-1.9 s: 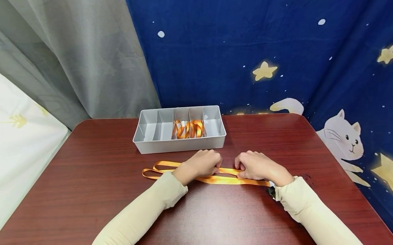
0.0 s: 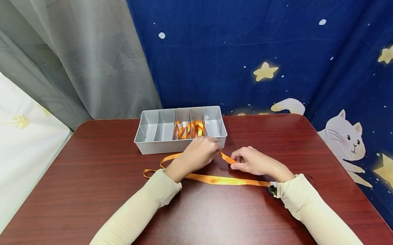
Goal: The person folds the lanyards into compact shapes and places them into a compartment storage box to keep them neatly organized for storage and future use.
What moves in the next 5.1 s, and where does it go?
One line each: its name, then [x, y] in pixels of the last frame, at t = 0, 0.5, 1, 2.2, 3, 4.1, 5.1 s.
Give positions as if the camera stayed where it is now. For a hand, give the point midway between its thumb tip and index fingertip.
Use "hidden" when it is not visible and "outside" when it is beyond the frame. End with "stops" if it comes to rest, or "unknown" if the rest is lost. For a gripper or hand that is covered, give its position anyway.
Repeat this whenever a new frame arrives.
orange lanyard: [222, 154] [221, 146] [219, 139] [216, 138] [210, 136] stops
left hand: [215, 152] [214, 141] [213, 132] [210, 114] [211, 107] [215, 109] unknown
right hand: [229, 168] [226, 166] [224, 163] [212, 159] [207, 149] [209, 132] [202, 141]

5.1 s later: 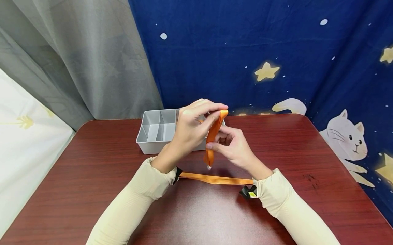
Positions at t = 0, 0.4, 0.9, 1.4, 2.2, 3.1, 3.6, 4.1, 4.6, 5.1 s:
orange lanyard: [213, 135] [213, 134] [213, 133] [210, 132] [208, 133] [215, 134] [220, 136] [223, 135] [225, 133] [225, 132]
right hand: [204, 141] [204, 144] [205, 146] [204, 147] [204, 148] [210, 142] [215, 138] [219, 131] [222, 127] [223, 125]

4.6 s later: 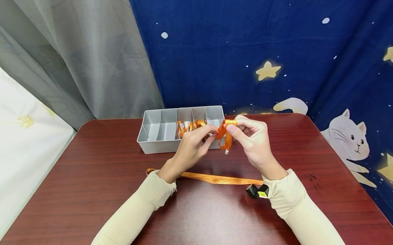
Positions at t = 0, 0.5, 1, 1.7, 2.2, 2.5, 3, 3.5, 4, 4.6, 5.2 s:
orange lanyard: [226, 133] [226, 132] [226, 132] [227, 132] [226, 131] [225, 130] [225, 124] [226, 120] [226, 116] [226, 114] [222, 121]
left hand: [213, 135] [215, 135] [217, 139] [226, 151] [224, 144] [222, 142] [218, 139] [217, 135] stops
right hand: [223, 127] [224, 125] [223, 125] [223, 124] [224, 124] [224, 125] [227, 126] [227, 120] [232, 116] [232, 116] [221, 127]

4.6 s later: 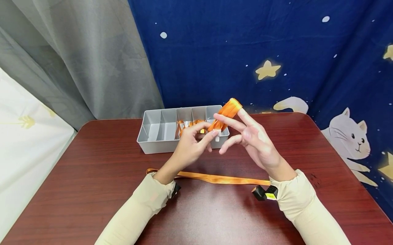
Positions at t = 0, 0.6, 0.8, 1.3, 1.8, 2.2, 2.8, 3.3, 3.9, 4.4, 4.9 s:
orange lanyard: [226, 114] [221, 121] [221, 124] [220, 126] [219, 128] [219, 131] [218, 133] [216, 135] [214, 136] stops
left hand: [215, 133] [214, 134] [214, 135] [214, 134] [211, 133] [212, 134] [211, 133] [215, 137] [213, 139] [213, 140] [215, 143]
right hand: [231, 116] [221, 126] [218, 132] [216, 139] [213, 143] [214, 146] [214, 149] [210, 150] [209, 152] [217, 138] [220, 134]

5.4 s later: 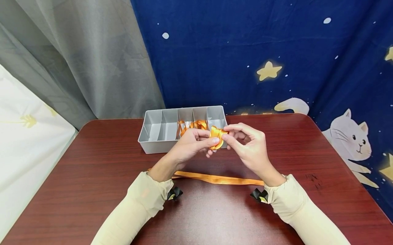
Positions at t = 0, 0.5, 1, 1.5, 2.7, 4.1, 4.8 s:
orange lanyard: [217, 138] [215, 138] [206, 132] [187, 123] [167, 121] [173, 127] [174, 130]
left hand: [215, 142] [213, 142] [203, 135] [184, 127] [164, 121] [163, 131] [165, 129]

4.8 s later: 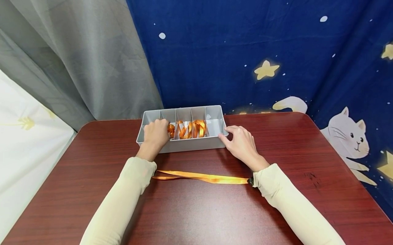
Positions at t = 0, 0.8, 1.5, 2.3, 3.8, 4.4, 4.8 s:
orange lanyard: [214, 179] [214, 179] [214, 179] [214, 179] [217, 176] [216, 172] [217, 168]
left hand: [163, 130] [193, 130] [209, 167] [210, 181] [208, 177] [210, 172] [209, 165]
right hand: [218, 132] [222, 128] [223, 141] [226, 161] [234, 181] [232, 180] [231, 179]

